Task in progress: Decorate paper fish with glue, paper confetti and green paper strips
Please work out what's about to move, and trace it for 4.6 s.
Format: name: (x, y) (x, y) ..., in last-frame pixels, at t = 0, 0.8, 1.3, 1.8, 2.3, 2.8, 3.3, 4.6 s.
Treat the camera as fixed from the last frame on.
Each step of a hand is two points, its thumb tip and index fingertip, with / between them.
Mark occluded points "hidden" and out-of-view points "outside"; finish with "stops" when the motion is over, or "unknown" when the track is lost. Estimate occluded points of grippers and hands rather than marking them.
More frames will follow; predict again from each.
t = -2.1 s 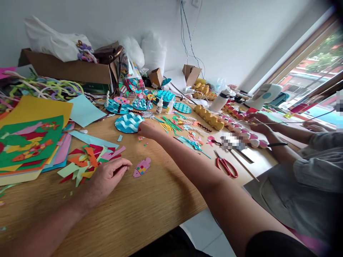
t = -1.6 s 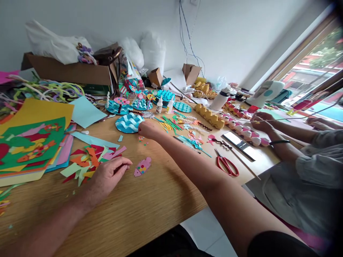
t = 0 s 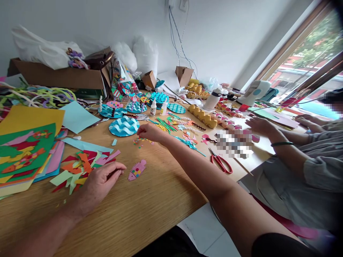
left hand: (123, 171)/(126, 171) (134, 142)/(134, 143) (134, 141)/(133, 142) (134, 140)/(134, 142) (133, 140)/(134, 141) (133, 138)/(131, 139) (134, 139)/(135, 141) (130, 140)/(130, 143)
right hand: (142, 136)/(138, 135) (157, 131)/(152, 129) (159, 132)/(154, 131) (154, 137)/(150, 137) (152, 139)/(148, 140) (154, 139)/(149, 139) (155, 139)/(150, 139) (157, 135)/(153, 135)

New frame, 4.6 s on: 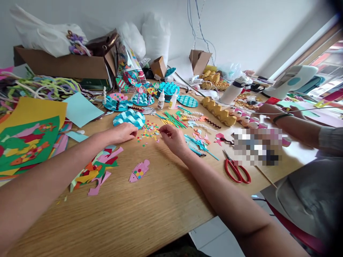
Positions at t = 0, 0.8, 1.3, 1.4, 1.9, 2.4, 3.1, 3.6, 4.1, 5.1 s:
left hand: (134, 137)/(134, 139) (135, 133)/(136, 136) (142, 128)/(145, 130) (142, 128)/(146, 131) (140, 128)/(147, 131) (143, 129)/(148, 131) (140, 128)/(145, 132) (135, 126)/(143, 128) (133, 126)/(142, 129) (132, 127)/(137, 126)
right hand: (163, 134)/(159, 133) (171, 127)/(166, 126) (171, 126)/(166, 126) (171, 126)/(166, 126) (170, 128)/(165, 127) (170, 128)/(165, 128) (169, 129)/(164, 129) stops

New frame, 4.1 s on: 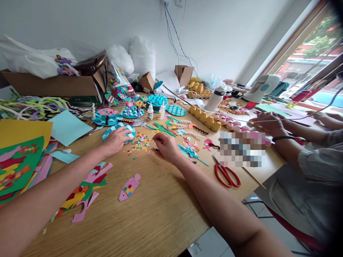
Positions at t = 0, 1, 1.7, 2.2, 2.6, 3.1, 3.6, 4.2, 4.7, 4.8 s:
left hand: (123, 140)/(132, 141) (122, 141)/(127, 139) (125, 146)/(130, 146) (131, 140)/(131, 142) (133, 139)/(132, 143) (130, 136)/(130, 138) (132, 143)/(133, 144) (132, 141)/(133, 144) (129, 142)/(131, 145) (130, 144)/(131, 147)

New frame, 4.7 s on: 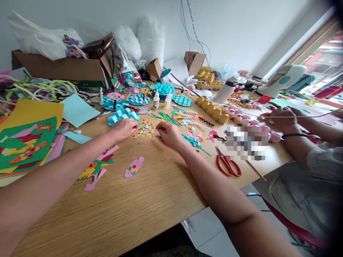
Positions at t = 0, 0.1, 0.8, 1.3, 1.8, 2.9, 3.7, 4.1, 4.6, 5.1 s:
left hand: (135, 127)/(136, 131) (135, 129)/(135, 133) (136, 131)/(138, 133) (134, 133)/(136, 137) (132, 135)/(134, 139) unknown
right hand: (161, 130)/(155, 130) (161, 131)/(155, 131) (165, 128)/(159, 128) (167, 127)/(161, 127) (172, 121)/(167, 120) (202, 133)/(198, 134) (202, 139)/(199, 139) (196, 142)/(197, 142) (207, 136)/(202, 136) (195, 141)/(197, 141)

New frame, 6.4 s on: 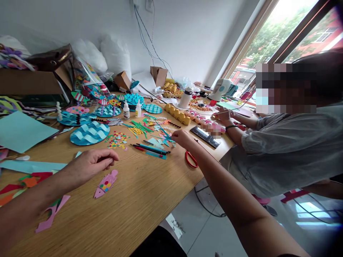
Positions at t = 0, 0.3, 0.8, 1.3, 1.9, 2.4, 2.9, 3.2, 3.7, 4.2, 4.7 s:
red-handled scissors: (190, 158) (190, 158) (190, 158) (189, 154) (192, 152) (173, 184) (170, 180) (168, 179) (170, 180) (169, 178) (179, 166)
long thin blue paper strip: (165, 131) (167, 131) (156, 150) (173, 160) stops
small blue paper piece: hidden (168, 138) (152, 147) (137, 150) (135, 149) (149, 152) (155, 156) (156, 157) (155, 157) (155, 161) (154, 171)
left hand: (115, 160)/(119, 162) (133, 155)/(135, 155) (156, 145)/(153, 148) (140, 152)/(137, 148) (136, 151)/(133, 149) (151, 158)/(147, 153) (159, 164)/(154, 162) (159, 165)/(154, 164) (156, 162)/(151, 159) (159, 163)/(153, 161) (156, 161)/(161, 160)
right hand: (172, 138)/(172, 140) (172, 138)/(173, 141) (155, 151)/(154, 153) (183, 153)/(185, 153) (193, 158)/(193, 158) (166, 181)/(170, 185) (162, 173)/(165, 180) (162, 174)/(165, 181) (164, 176)/(168, 180) (163, 174)/(168, 180) (174, 161)/(177, 168)

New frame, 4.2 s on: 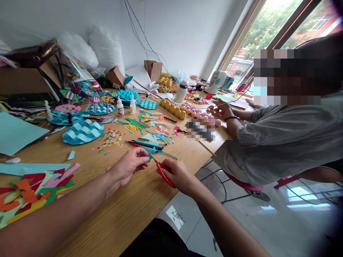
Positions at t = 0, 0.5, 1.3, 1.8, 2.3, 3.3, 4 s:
red-handled scissors: (163, 172) (173, 161) (170, 162) (170, 159) (143, 165) (81, 236) (80, 238)
small blue paper piece: (150, 156) (150, 166) (150, 166) (150, 166) (129, 165) (60, 207) (63, 208)
left hand: (154, 159)/(148, 157) (151, 157)/(156, 155) (155, 154)/(156, 154) (154, 151)/(157, 155) (131, 165)/(130, 168) (63, 211)/(65, 208) (63, 212)/(68, 208)
right hand: (158, 169)/(163, 175) (169, 156)/(172, 163) (166, 159)/(171, 165) (166, 156)/(169, 162) (136, 168)/(142, 159) (93, 215)/(103, 213) (90, 221)/(102, 218)

